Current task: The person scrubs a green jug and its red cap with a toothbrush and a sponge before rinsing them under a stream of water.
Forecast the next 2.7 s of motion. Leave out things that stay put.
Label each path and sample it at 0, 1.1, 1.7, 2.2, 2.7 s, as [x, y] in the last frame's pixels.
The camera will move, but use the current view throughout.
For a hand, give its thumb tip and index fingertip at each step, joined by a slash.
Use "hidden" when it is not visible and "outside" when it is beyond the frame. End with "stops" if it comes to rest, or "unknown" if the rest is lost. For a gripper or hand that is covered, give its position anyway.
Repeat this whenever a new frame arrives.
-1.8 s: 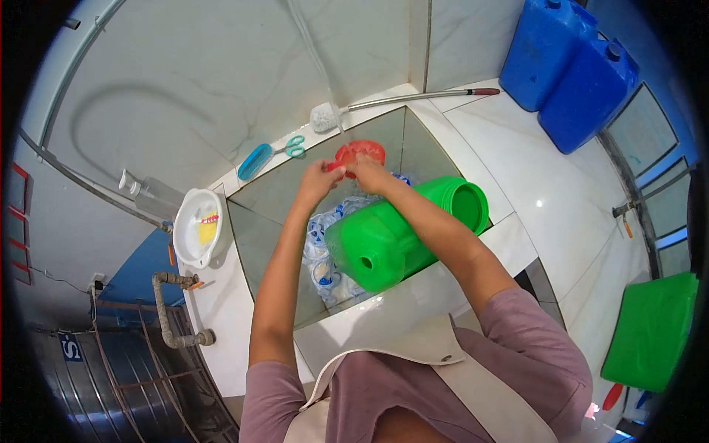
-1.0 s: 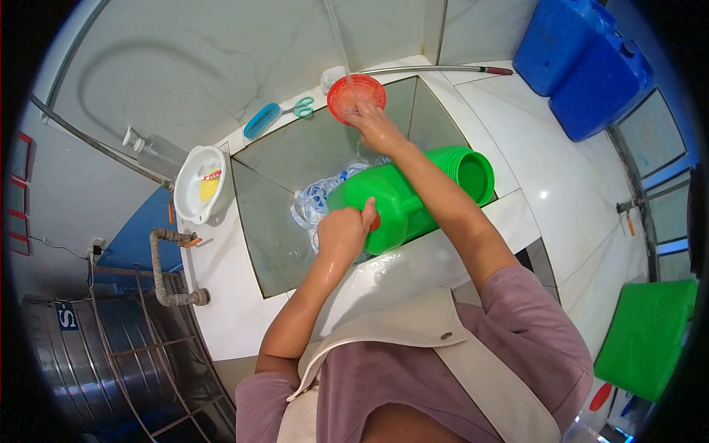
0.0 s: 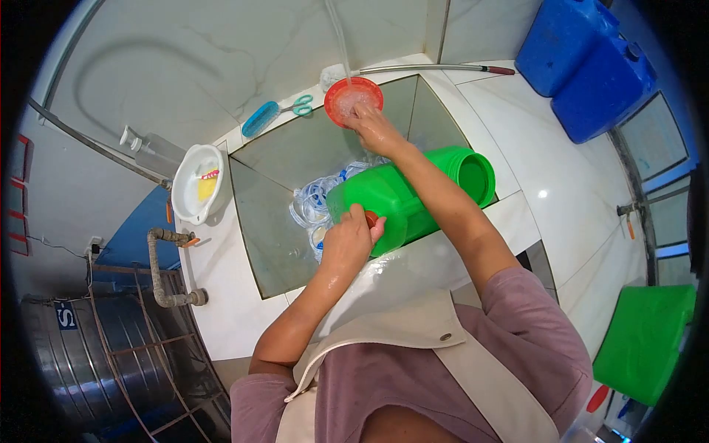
green plastic jug: [408, 202] [408, 202] [405, 192] [384, 158] [383, 159]
large red lid: [353, 102] [356, 102] [338, 114] [415, 58] [491, 131]
small red spout cap: [370, 219] [369, 221] [352, 208] [313, 106] [308, 108]
left hand: [382, 220]/[359, 218] [373, 230]/[374, 219] [405, 204]/[407, 187] [368, 114]/[365, 97] [371, 115]/[370, 97]
right hand: [362, 130]/[348, 123] [366, 133]/[351, 125] [343, 101]/[340, 101] [413, 61]/[421, 60] [439, 92]/[442, 94]

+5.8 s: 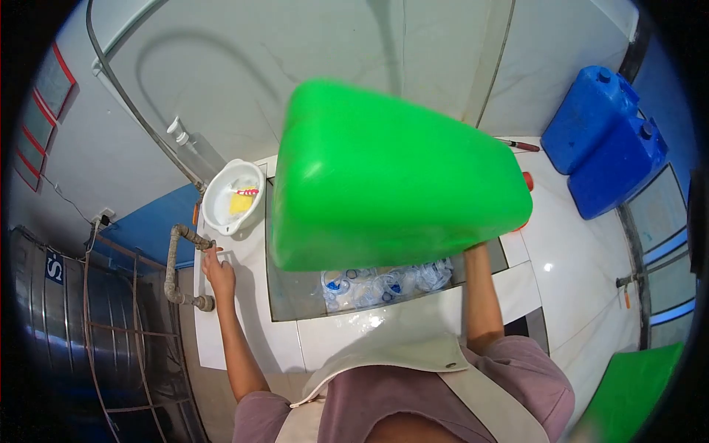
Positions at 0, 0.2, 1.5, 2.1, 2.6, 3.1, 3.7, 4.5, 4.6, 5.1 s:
green plastic jug: hidden [381, 212] [350, 244] [325, 233] [320, 238] [321, 234] [314, 235] [320, 249] [325, 250] [349, 256]
large red lid: [511, 206] [511, 206] [511, 206] [511, 206] [511, 206] [511, 206] [511, 206] [416, 160] [399, 161] [390, 161]
small red spout cap: hidden [449, 178] [286, 267] hidden hidden hidden hidden [210, 274] [220, 276] [269, 277]
blue scrub brush: [307, 151] [307, 151] [301, 152] [391, 153] [402, 150] [413, 148] [473, 147] [481, 160] stops
left hand: [225, 264]/[216, 243] [233, 226]/[228, 209] [339, 256]/[333, 249] [266, 278]/[263, 271] [261, 311]/[260, 307] [265, 303]/[262, 303] [258, 291]/[252, 285] [274, 263]/[266, 263] [279, 265]/[271, 266] [325, 268]/[320, 264]

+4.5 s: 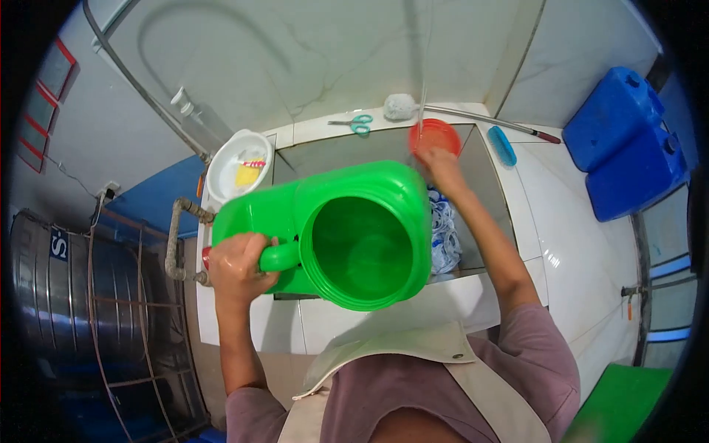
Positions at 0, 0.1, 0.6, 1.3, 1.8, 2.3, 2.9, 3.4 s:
green plastic jug: [327, 233] [332, 234] [358, 238] [397, 222] [400, 225] [408, 230] [406, 232] [342, 272]
large red lid: [434, 140] [417, 139] [406, 139] [411, 134] [450, 188] [462, 210] [461, 209] [363, 215]
small red spout cap: [207, 258] [218, 259] [271, 257] [319, 222] [330, 226] [332, 227] [345, 239] [269, 309]
left hand: [276, 246]/[267, 247] [282, 247]/[273, 249] [332, 249]/[326, 245] [389, 219]/[380, 214] [400, 215]/[393, 208] [403, 221]/[395, 220] [411, 225]/[405, 221] [316, 268]/[307, 261]
right hand: [432, 165]/[429, 153] [416, 170]/[408, 160] [415, 163]/[404, 152] [413, 121]/[409, 110] [428, 205]/[426, 173] [449, 227]/[428, 195] [449, 194]/[467, 169] [449, 241]/[427, 255]

